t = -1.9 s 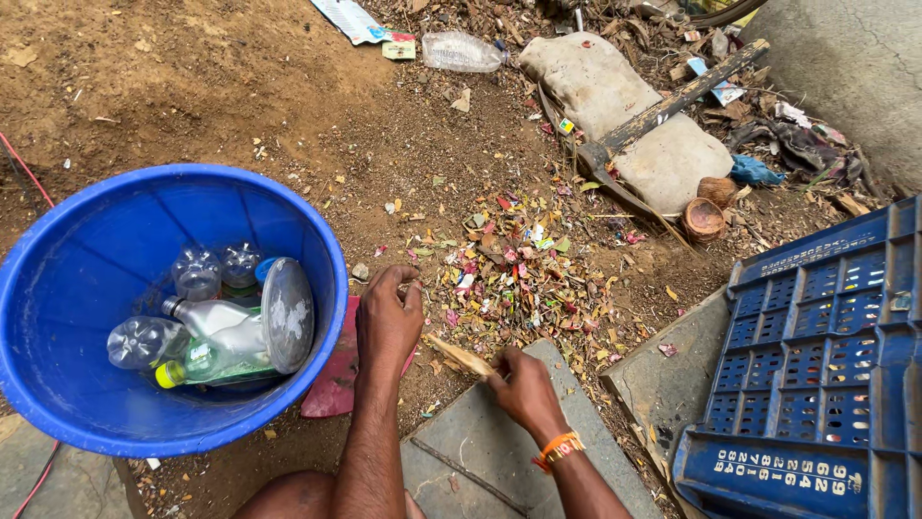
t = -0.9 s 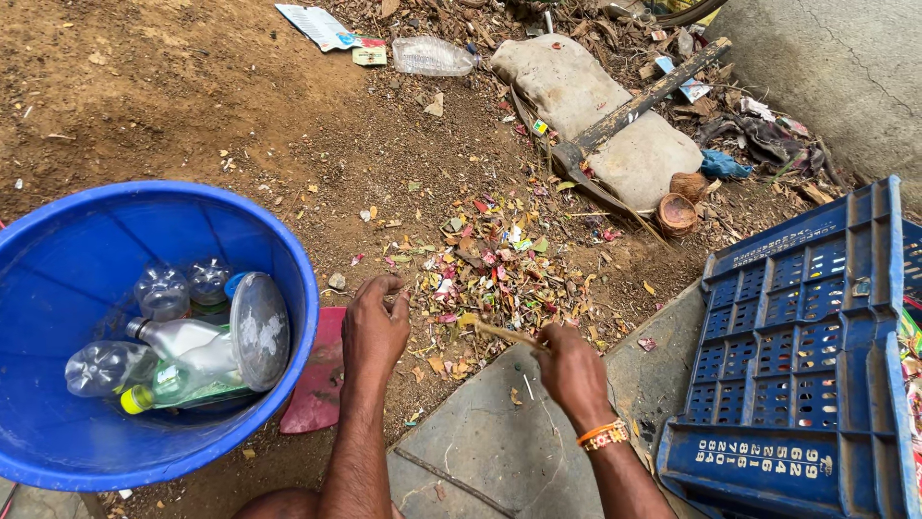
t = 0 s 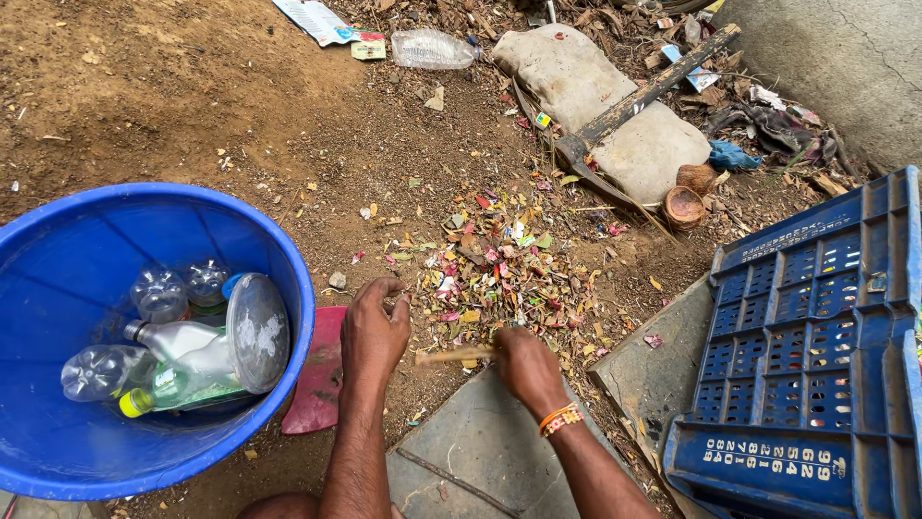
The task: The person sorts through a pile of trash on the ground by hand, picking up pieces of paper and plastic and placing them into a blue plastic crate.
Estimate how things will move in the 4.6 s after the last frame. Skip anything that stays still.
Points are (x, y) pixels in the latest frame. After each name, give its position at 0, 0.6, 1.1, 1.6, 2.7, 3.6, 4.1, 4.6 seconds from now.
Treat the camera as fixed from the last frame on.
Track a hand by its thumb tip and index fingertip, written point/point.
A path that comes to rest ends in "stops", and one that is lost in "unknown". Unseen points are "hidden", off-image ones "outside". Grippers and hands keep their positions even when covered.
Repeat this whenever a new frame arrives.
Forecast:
flat pale wooden strip: (457, 355) (452, 328) (495, 371) (530, 305) (490, 442) stops
left hand: (405, 302)/(398, 287) (404, 305)/(400, 288) (410, 306)/(405, 292) (413, 305)/(408, 291) (428, 314)/(423, 300) stops
right hand: (500, 347)/(503, 352) (479, 346)/(482, 343) (525, 377)/(525, 371) (559, 302)/(558, 302) (476, 337)/(501, 302) (495, 329)/(492, 319) (474, 313)/(479, 310) (477, 324)/(480, 309)

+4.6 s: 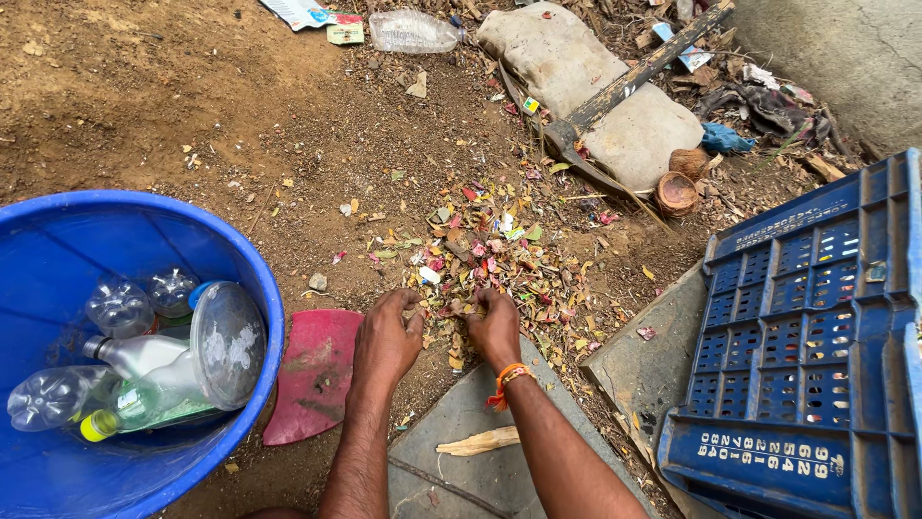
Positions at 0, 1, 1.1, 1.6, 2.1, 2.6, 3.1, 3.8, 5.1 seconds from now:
pinch of dry leaves and scraps: (477, 306) outside hidden hidden hidden hidden hidden hidden hidden
pinch of dry leaves and scraps: hidden hidden hidden hidden hidden hidden hidden (473, 314) (528, 299)
right hand: (469, 319)/(472, 304) outside outside (579, 369)/(579, 354) (495, 333)/(478, 308) (489, 330)/(476, 306) (455, 358)/(460, 312) (471, 343)/(468, 322) (526, 299)/(527, 293)

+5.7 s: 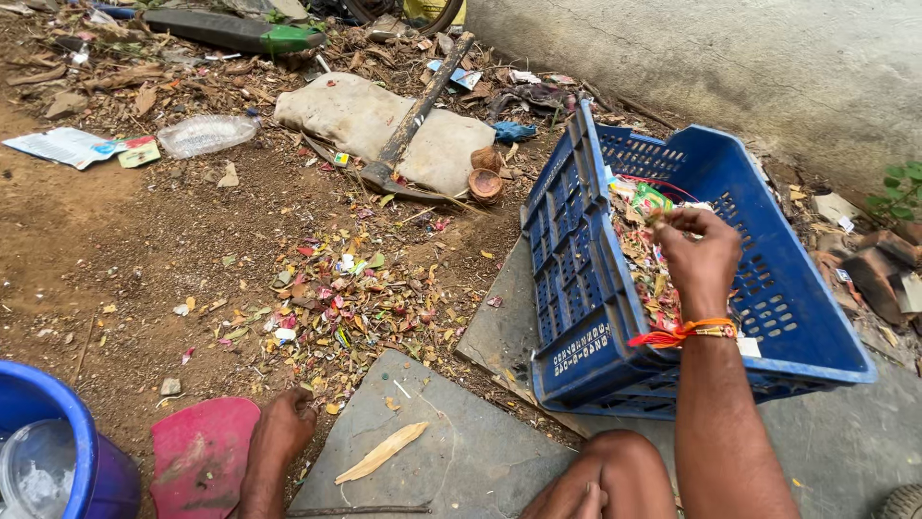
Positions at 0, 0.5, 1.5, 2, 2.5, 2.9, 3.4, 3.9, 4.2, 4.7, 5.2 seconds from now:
flat pale wooden strip: (382, 453) (382, 453) (380, 467) (335, 422) (362, 358) (347, 383) (357, 366) (312, 419) (352, 360) stops
left hand: (310, 413)/(305, 396) (312, 428)/(304, 411) (243, 416)/(233, 410) (227, 394)/(225, 384) (231, 394)/(228, 384) (231, 395)/(229, 382) (231, 395)/(229, 383) (233, 394)/(230, 384) (235, 392)/(231, 383) (239, 394)/(234, 385) (221, 394)/(220, 384)
right hand: (660, 226)/(670, 215) (505, 390)/(502, 377) (416, 455)/(405, 429) (373, 428)/(379, 418) (389, 362)/(395, 355) (379, 356)/(381, 355) (377, 334)/(381, 337) (352, 391)/(355, 389) (386, 366)/(389, 365) (381, 373)/(384, 374) (376, 368)/(382, 367)

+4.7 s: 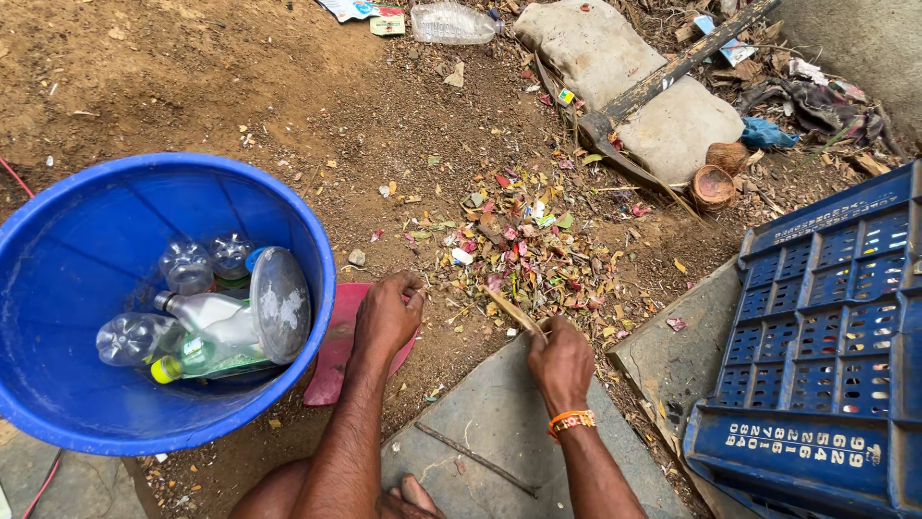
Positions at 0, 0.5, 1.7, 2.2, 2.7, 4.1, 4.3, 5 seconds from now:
flat pale wooden strip: (514, 311) (511, 307) (501, 409) stops
pinch of dry leaves and scraps: hidden hidden hidden hidden (492, 296) outside outside hidden
left hand: (419, 296)/(415, 285) (404, 289)/(404, 279) (439, 313)/(441, 305) (447, 313)/(446, 300) (448, 312)/(445, 298) (433, 315)/(428, 299) (430, 318)/(427, 305) (483, 317)/(479, 310)
right hand: (539, 334)/(540, 336) (534, 326)/(540, 329) (509, 340)/(509, 311) (491, 329)/(484, 293) (490, 318)/(487, 293) outside outside outside

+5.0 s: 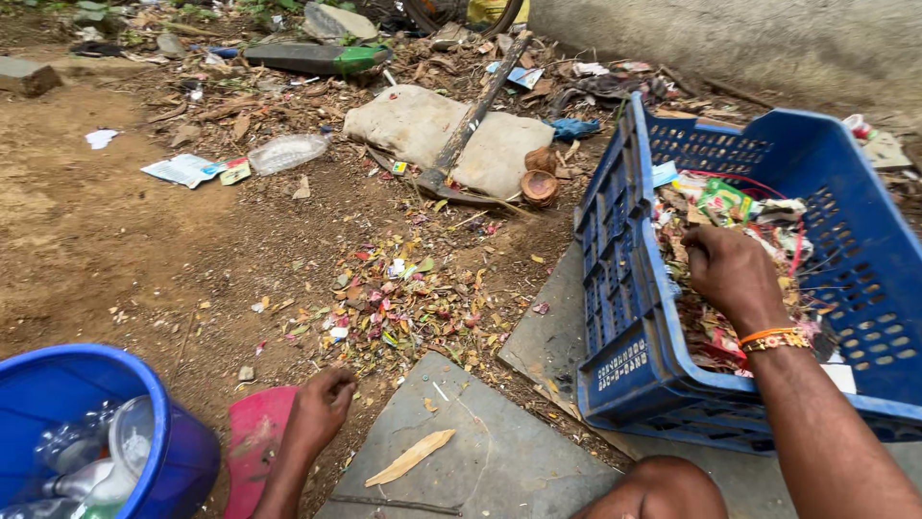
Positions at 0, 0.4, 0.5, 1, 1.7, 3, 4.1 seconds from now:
handful of leaf litter and wrapper bits: hidden hidden hidden hidden (452, 313) (652, 202) (708, 276)
left hand: (353, 385)/(353, 379) (430, 338)/(433, 330) (446, 334)/(449, 319) (445, 328)/(473, 316) (450, 328)/(461, 325) (663, 205)/(661, 192) (687, 295)/(701, 297)
right hand: (698, 248)/(688, 240) (677, 244)/(672, 240) (671, 243)/(667, 236) (498, 407)/(495, 393) (499, 379)/(495, 370) (496, 402)/(496, 395) (488, 414)/(489, 406)

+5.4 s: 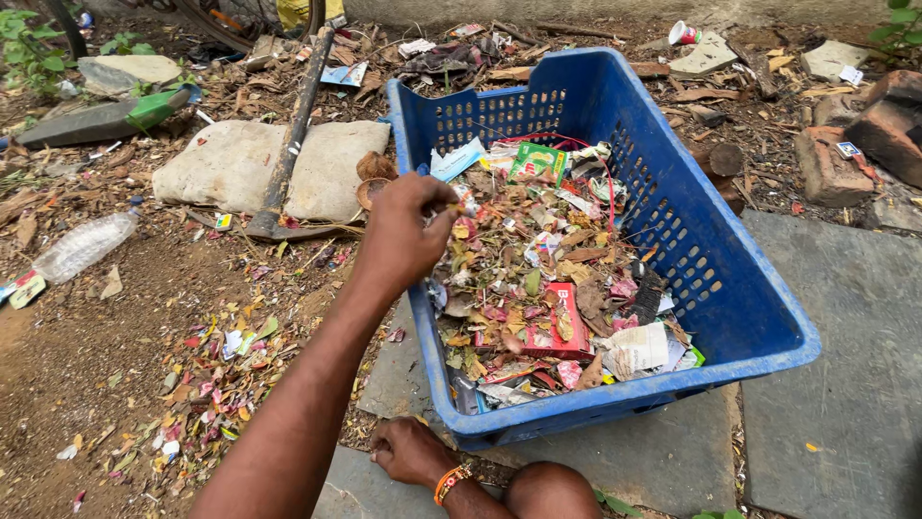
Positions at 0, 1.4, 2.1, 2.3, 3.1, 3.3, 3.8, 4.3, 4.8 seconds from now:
left hand: (450, 214)/(449, 208) outside (230, 503)/(232, 497) (235, 498)/(238, 491) (235, 495)/(238, 492) (234, 495)/(238, 491) (236, 496)/(239, 490) stops
right hand: (375, 459)/(378, 450) (409, 443)/(409, 435) (334, 425)/(339, 419) (301, 426)/(309, 421) (293, 418)/(307, 409) (322, 401)/(332, 394) (314, 414)/(337, 392) (307, 401)/(316, 364) (319, 400)/(325, 377)

